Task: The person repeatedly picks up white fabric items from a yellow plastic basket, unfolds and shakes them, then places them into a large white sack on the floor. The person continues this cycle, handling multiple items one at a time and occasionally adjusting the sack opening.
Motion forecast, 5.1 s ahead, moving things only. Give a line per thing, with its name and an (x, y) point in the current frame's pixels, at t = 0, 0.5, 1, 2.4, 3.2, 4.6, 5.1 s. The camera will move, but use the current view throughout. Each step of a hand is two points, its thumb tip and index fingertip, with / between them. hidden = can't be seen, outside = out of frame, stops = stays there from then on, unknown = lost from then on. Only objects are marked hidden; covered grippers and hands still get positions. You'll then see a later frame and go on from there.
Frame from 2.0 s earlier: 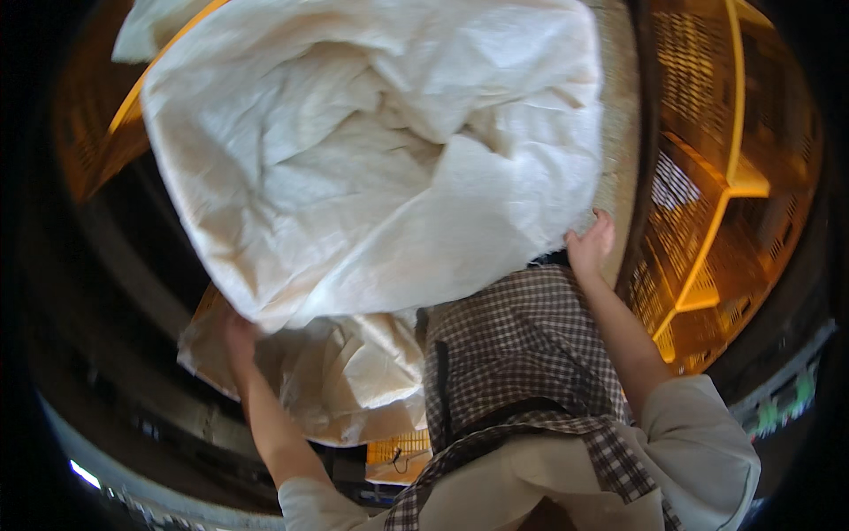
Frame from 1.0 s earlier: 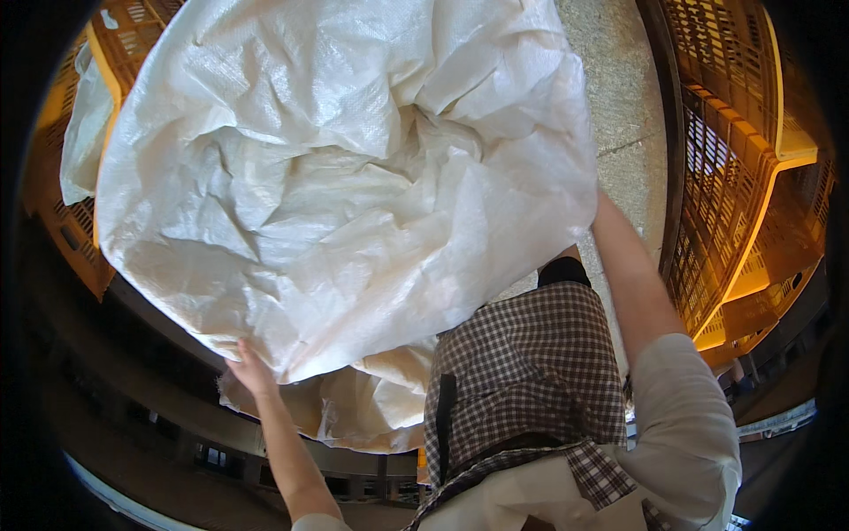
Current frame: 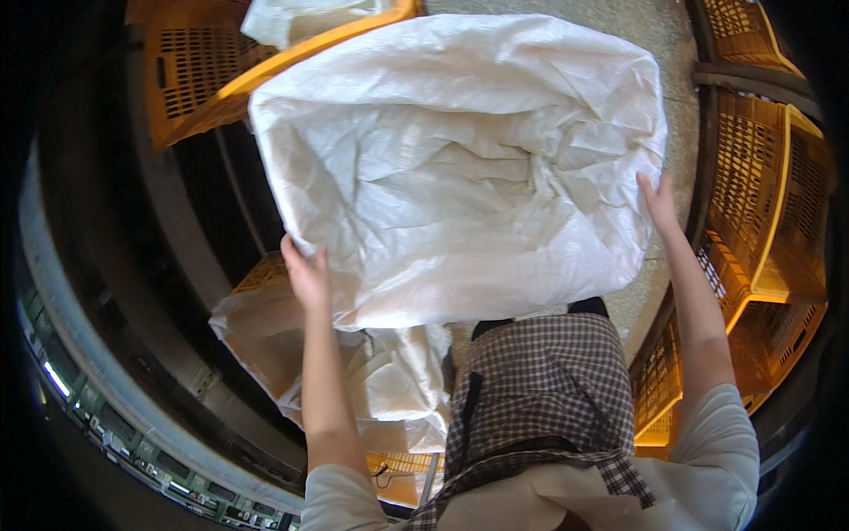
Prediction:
white woven sack: (458, 173) (320, 199) (283, 214) (274, 87) stops
yellow plastic basket: (458, 179) (308, 204) (273, 215) hidden (176, 65) stops
yellow plastic basket: (219, 73) (219, 73) (219, 73) outside outside stops
white woven sack: (305, 19) (305, 19) (305, 19) outside outside outside outside
left hand: (321, 246)/(289, 234) (183, 271)/(168, 276) (390, 295)/(365, 275) outside outside outside outside
right hand: (640, 170)/(656, 167) (458, 220)/(449, 206) (378, 231)/(389, 211) outside unknown

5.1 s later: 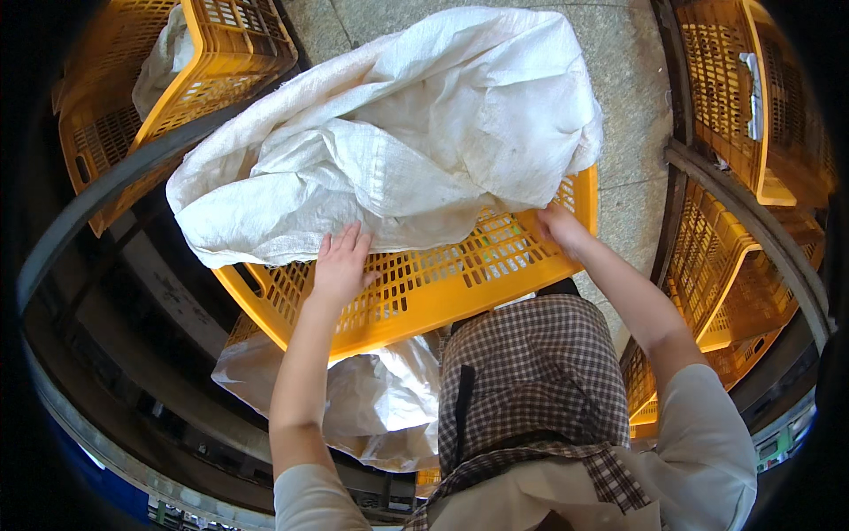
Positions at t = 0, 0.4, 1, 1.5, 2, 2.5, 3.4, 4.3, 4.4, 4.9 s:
white woven sack: (398, 146) (388, 196) (399, 215) (402, 214) (406, 205) (399, 215) (358, 225) stops
white paper slip: hidden hidden (375, 237) (375, 237) (375, 237) (346, 243) (437, 257) (419, 284) (417, 285) (435, 293)
left hand: (365, 270)/(362, 243) (301, 377)/(301, 366) (312, 353)/(304, 337) (276, 306)/(266, 298) (346, 281)/(335, 257) (336, 257)/(332, 252) (397, 255)/(395, 245) (367, 254)/(365, 239) (366, 255)/(364, 240) (444, 290)/(443, 266)
right hand: (536, 215)/(529, 218) (555, 158)/(542, 152) (593, 253)/(589, 247) (581, 230)/(577, 227) (559, 284)/(562, 247) (516, 198)/(515, 195) (474, 227)/(472, 220) (476, 268)/(467, 265) (473, 269)/(465, 266) (454, 276)/(439, 274)

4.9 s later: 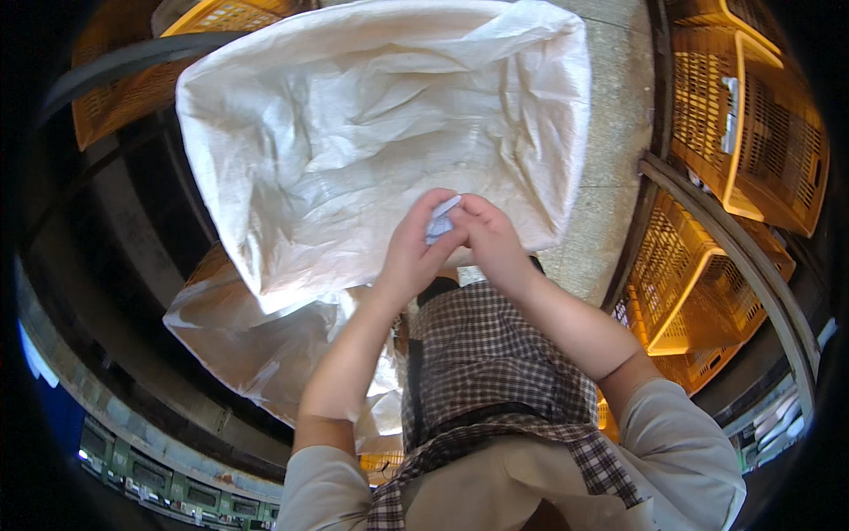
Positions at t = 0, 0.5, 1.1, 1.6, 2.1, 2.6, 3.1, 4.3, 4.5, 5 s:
yellow plastic basket: (385, 153) (386, 157) (340, 168) (208, 185) (207, 179) (208, 191) (133, 35) stops
white woven sack: (385, 139) (382, 151) (330, 158) (214, 164) (211, 156) (203, 171) (196, 160) stops
white woven sack with string: (172, 13) (172, 13) (172, 13) (172, 13) (172, 13) (172, 13) (172, 13) hidden hidden outside
left hand: (445, 224)/(447, 200) (184, 239)/(185, 245) (177, 248)/(173, 252) (196, 214)/(179, 204) (329, 245)/(297, 224) (343, 249)/(302, 227) (409, 184)/(375, 138) outside outside outside
right hand: (459, 207)/(441, 207) (576, 143)/(592, 139) (518, 153)/(510, 142) (282, 182)/(288, 169) (283, 189)/(291, 172) (324, 180)/(349, 156) (525, 50)/(524, 56) outside outside outside

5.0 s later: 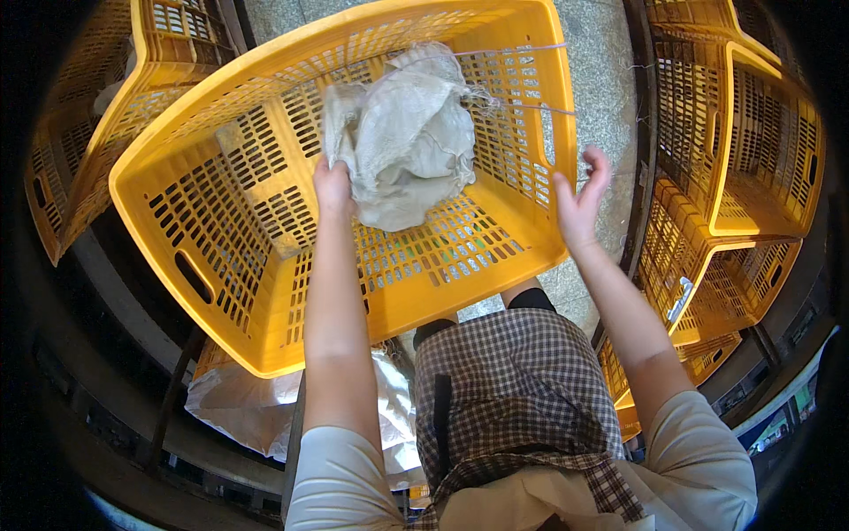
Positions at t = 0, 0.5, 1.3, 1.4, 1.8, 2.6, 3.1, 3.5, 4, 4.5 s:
white woven sack with string: (401, 139) (411, 196) (406, 191) (385, 192) (319, 149) (335, 163) (342, 167) (344, 199) (349, 208) (353, 217)
left hand: (350, 165)/(337, 149) (441, 399)/(441, 361) (191, 229)/(196, 221) (157, 264)/(156, 254) (91, 249)/(96, 240) (148, 288)/(141, 290) (250, 355)/(247, 338) (266, 387)/(268, 382) (275, 381)/(264, 374) (276, 370)/(268, 359)
right hand: (554, 173)/(574, 151) (480, 149)/(453, 139) (635, 200)/(614, 182) (619, 174)/(626, 159) (603, 47)/(607, 49) (597, 58)/(597, 56) (538, 247)/(535, 245) (556, 266)/(553, 260) (553, 251)/(561, 261) (562, 254)/(559, 249)

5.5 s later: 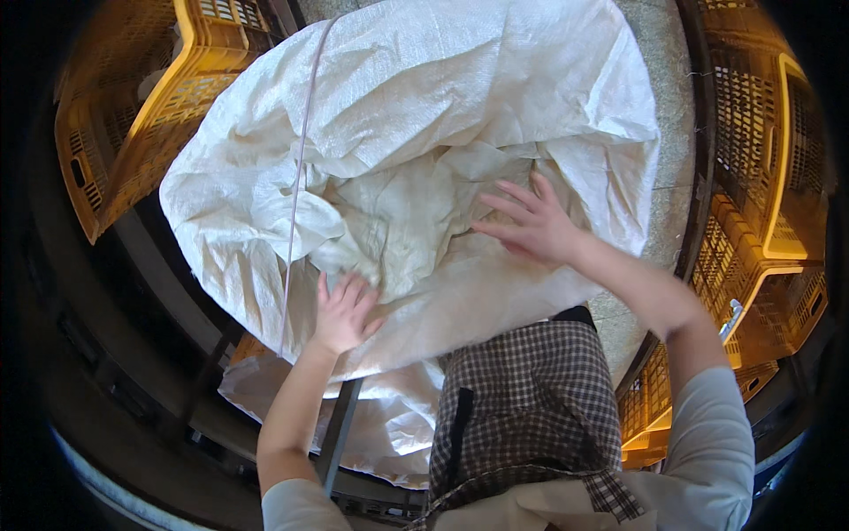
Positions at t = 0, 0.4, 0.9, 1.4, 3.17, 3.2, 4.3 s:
yellow plastic basket: hidden hidden (371, 219) (239, 260) (214, 260) (216, 259) (99, 138)
white woven sack with string: (411, 186) (407, 206) (375, 209) (238, 260) (218, 270) (220, 269) (162, 227)
yellow plastic basket: (139, 113) (139, 113) (139, 113) (139, 113) (139, 113) (139, 113) (121, 53)
frayed white woven sack: (143, 111) (143, 111) (143, 111) (143, 111) (143, 111) (143, 111) (135, 23)
left hand: (373, 315)/(368, 284) (337, 238)/(329, 222) (259, 282)/(226, 269) (136, 338)/(120, 352) (350, 295)/(333, 290) (350, 297)/(333, 291) (306, 204)/(281, 204)
right hand: (516, 235)/(490, 214) (515, 138)/(502, 113) (600, 170)/(601, 162) (355, 268)/(351, 255) (442, 104)/(444, 103) (444, 105)/(446, 104) (191, 28)/(207, 13)

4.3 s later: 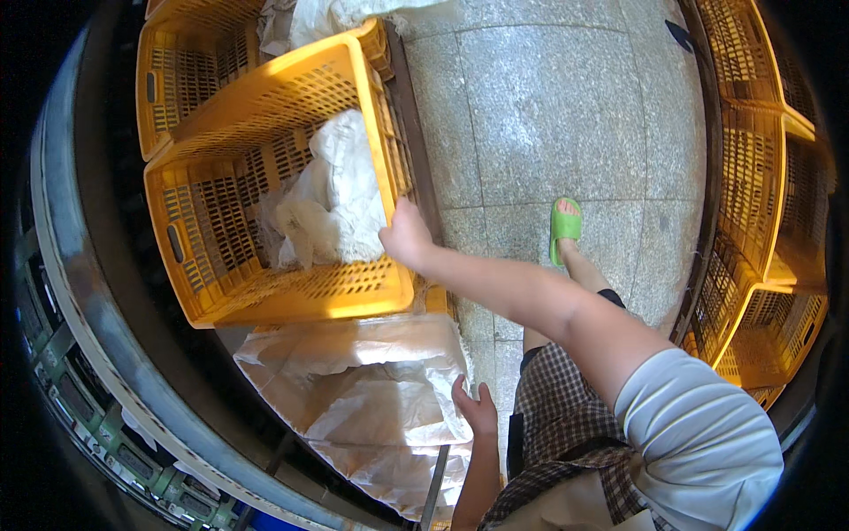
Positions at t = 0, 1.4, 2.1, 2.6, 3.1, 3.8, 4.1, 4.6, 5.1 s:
yellow plastic basket: (279, 192) (492, 202) (492, 202) (492, 202) (492, 202) (492, 202) (492, 202) (492, 202) hidden
frayed white woven sack: (325, 196) (493, 167) (544, 186) (535, 169) (472, 119) (449, 153) (462, 121) (464, 167) (457, 198)
left hand: (482, 387)/(460, 379) (516, 214)/(497, 199) (396, 331)/(406, 304) (336, 292)/(326, 279) (203, 187)/(207, 179) (240, 228)/(240, 228) (383, 257)/(380, 249) (354, 271)/(371, 257) (363, 346)/(350, 336)
right hand: (391, 230)/(398, 209) (570, 234)/(570, 216) (647, 186)/(644, 168) (680, 105)/(673, 91) (649, 16)/(638, 21) (659, 63)/(659, 61) (593, 172)/(579, 146) (673, 265)/(667, 245) (645, 265)/(643, 238)

